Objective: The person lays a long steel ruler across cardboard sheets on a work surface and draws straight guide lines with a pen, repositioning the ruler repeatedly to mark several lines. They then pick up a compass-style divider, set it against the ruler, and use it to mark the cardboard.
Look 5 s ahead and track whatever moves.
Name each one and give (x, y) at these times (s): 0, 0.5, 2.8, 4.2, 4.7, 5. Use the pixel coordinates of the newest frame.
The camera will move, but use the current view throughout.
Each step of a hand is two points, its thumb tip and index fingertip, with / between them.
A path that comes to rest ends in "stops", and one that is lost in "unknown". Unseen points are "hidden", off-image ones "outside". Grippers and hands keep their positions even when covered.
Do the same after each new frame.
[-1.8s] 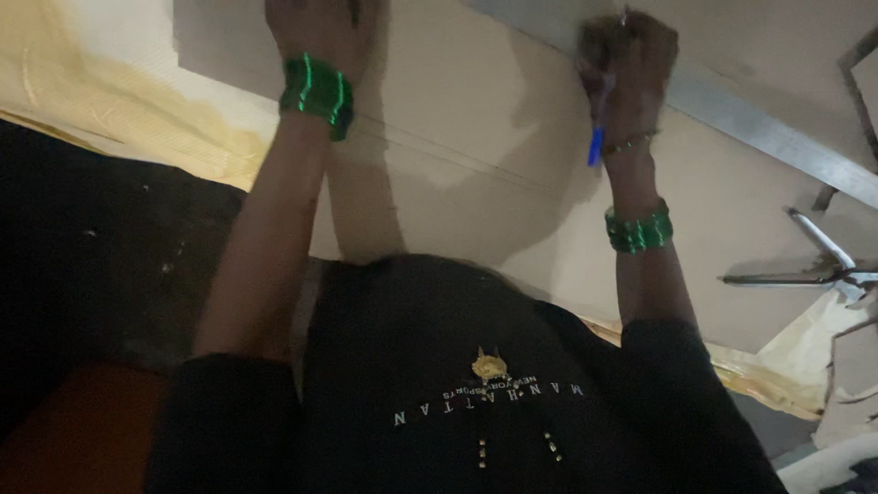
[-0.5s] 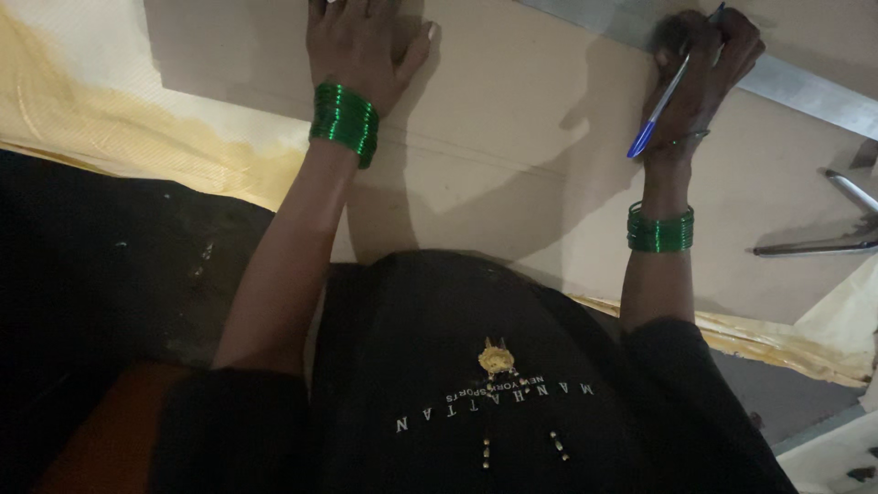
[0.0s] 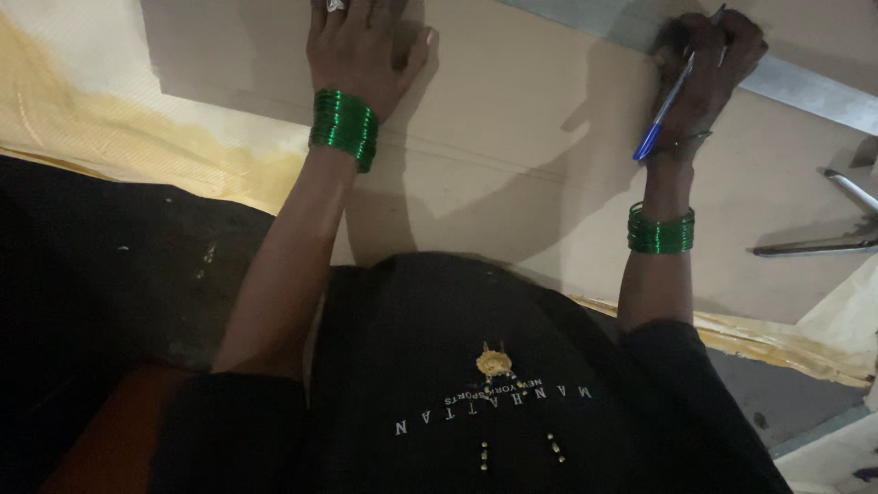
long steel ruler: (748, 69) (746, 67) (642, 0) (632, 7) (738, 48) (741, 80)
blue-capped ballpoint pen: (672, 93) (666, 89) outside outside (753, 121) (796, 158)
left hand: (423, 32)/outside (413, 34)/outside (463, 19)/outside (446, 29)/outside (470, 33)/outside (473, 76)/outside
right hand: (665, 44)/(688, 24) (643, 49)/(681, 19) outside outside (741, 94)/(787, 53) (837, 102)/(837, 101)

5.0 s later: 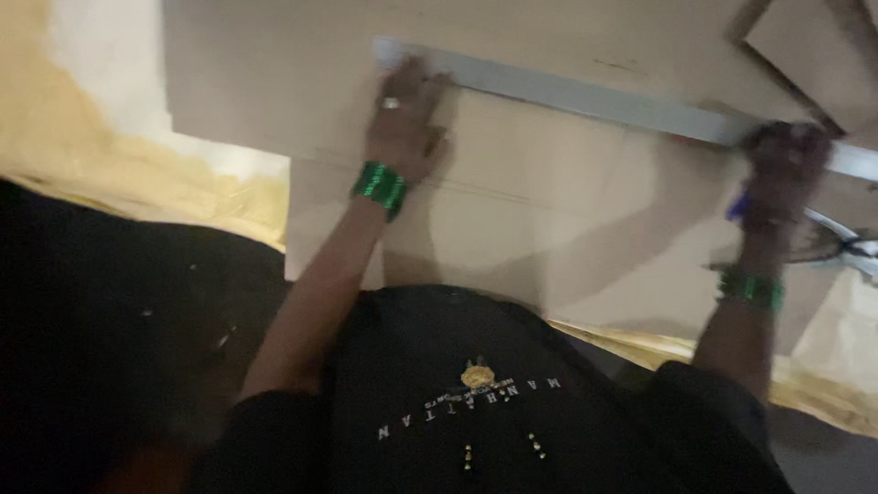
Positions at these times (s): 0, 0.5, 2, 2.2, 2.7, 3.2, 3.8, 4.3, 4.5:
long steel ruler: (672, 119) (671, 104) (701, 109) (698, 105) (704, 101) (702, 102) (697, 100) stops
blue-capped ballpoint pen: (752, 189) (761, 181) (636, 109) (680, 66) (681, 68) (680, 66) (656, 48) (624, 35) (620, 35)
left hand: (439, 132)/(437, 70) (458, 119)/(450, 53) (464, 128)/(453, 59) (470, 129)/(459, 59) (483, 127)/(471, 60) (484, 121)/(471, 59) stops
right hand: (773, 135)/(774, 135) (812, 135)/(806, 122) (610, 85)/(613, 79) (585, 68)/(602, 65) (602, 72)/(612, 70) (605, 66)/(607, 60) (579, 53)/(591, 49) (535, 50)/(556, 63) (536, 52)/(553, 59)

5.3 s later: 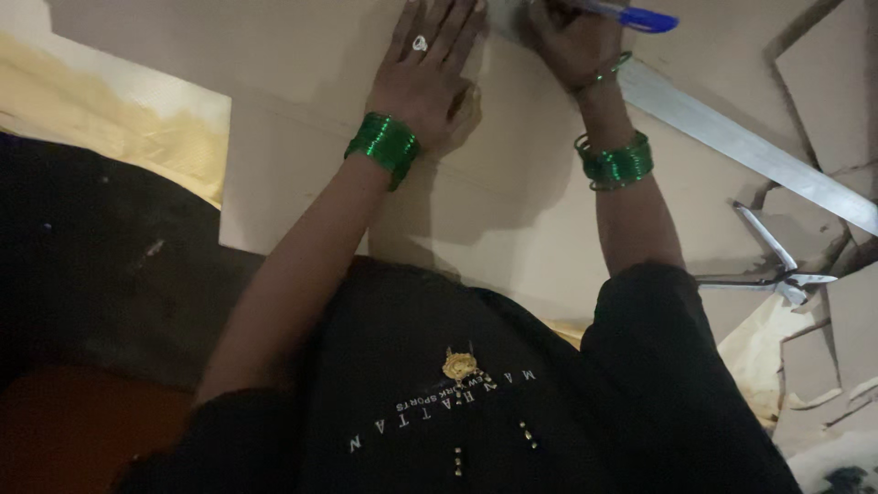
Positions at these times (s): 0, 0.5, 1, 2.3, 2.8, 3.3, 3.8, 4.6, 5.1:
long steel ruler: (686, 115) (677, 97) (710, 57) (441, 3) (425, 19) (403, 26) (371, 9) (356, 3) outside
blue-capped ballpoint pen: (610, 11) (693, 152) (732, 143) (452, 60) (453, 81) (444, 108) (431, 94) (409, 12) (417, 9)
notched brown cardboard sheet: (343, 34) outside outside outside stops
left hand: (470, 93)/(474, 7) (405, 30)/outside outside outside outside outside outside unknown
right hand: (530, 1)/(547, 10) (674, 121)/(713, 93) (731, 107)/(760, 95) (427, 21)/outside (434, 40)/(458, 5) (442, 73)/(443, 29) (416, 51)/outside outside outside

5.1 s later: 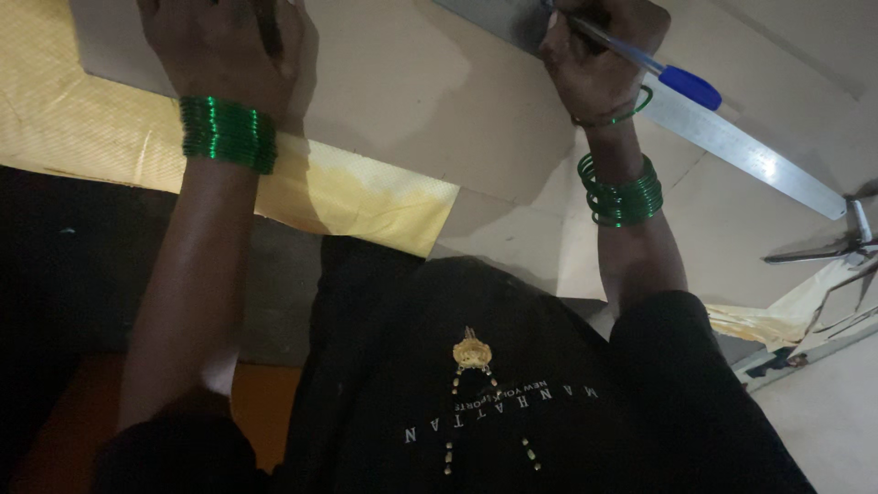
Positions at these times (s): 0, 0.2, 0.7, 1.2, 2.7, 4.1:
long steel ruler: (521, 25) (524, 23) (524, 16) (571, 36) (602, 53) (604, 55)
blue-capped ballpoint pen: (638, 58) (637, 52) (632, 49) (600, 93) (611, 111) (612, 114)
left hand: (278, 19)/outside (283, 19)/outside (280, 16)/outside (350, 3)/outside (361, 20)/outside (366, 16)/outside
right hand: (550, 9)/(561, 12) (561, 2)/(570, 7) (558, 5)/(563, 3) (570, 58)/(620, 15) (609, 76)/(620, 54) (598, 73)/(622, 57)

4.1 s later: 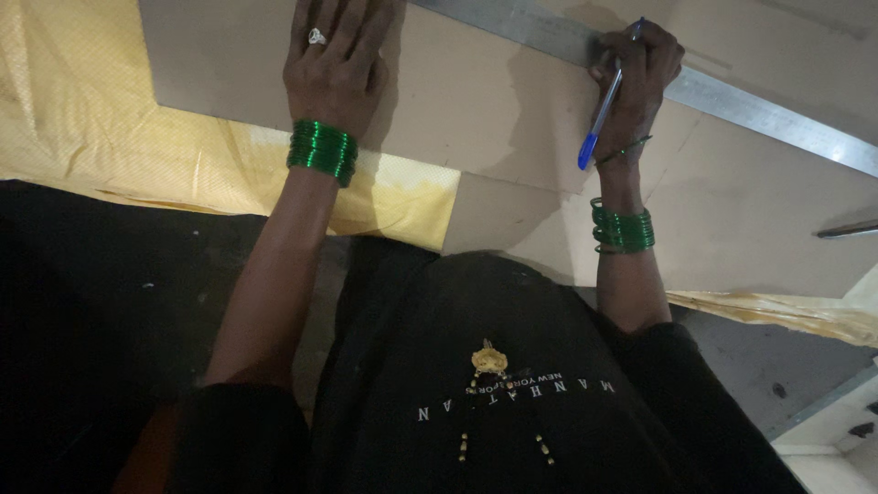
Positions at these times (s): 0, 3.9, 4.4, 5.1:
long steel ruler: (583, 45) (585, 38) (630, 54) (651, 62)
blue-capped ballpoint pen: (606, 102) hidden (496, 28) (731, 137)
notched brown cardboard sheet: (418, 55) (418, 55) (418, 55) (444, 32)

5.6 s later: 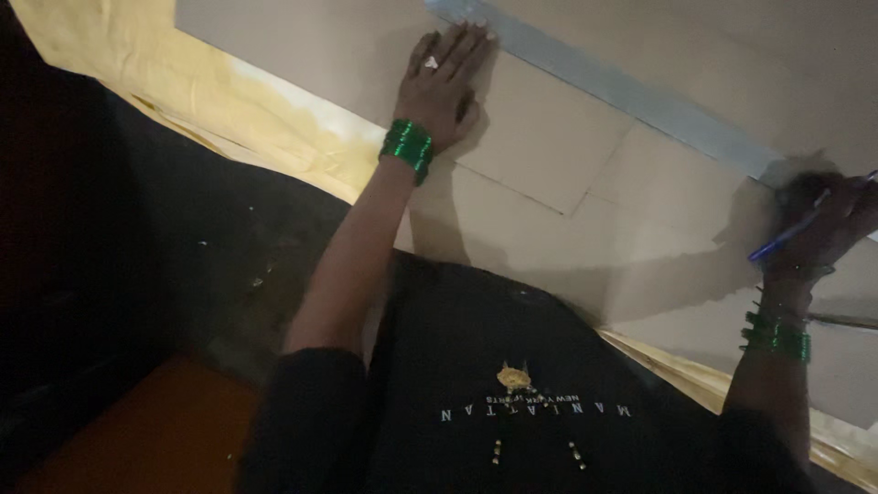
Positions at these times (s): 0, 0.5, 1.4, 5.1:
long steel ruler: (693, 123) (704, 130) (714, 142) (674, 142)
left hand: (469, 103)/(484, 40) (464, 98)/(477, 33) (457, 103)/(470, 44) (460, 89)/(461, 44)
right hand: (843, 184)/(831, 189) (837, 190)/(826, 186) (789, 207)/(836, 183) unknown

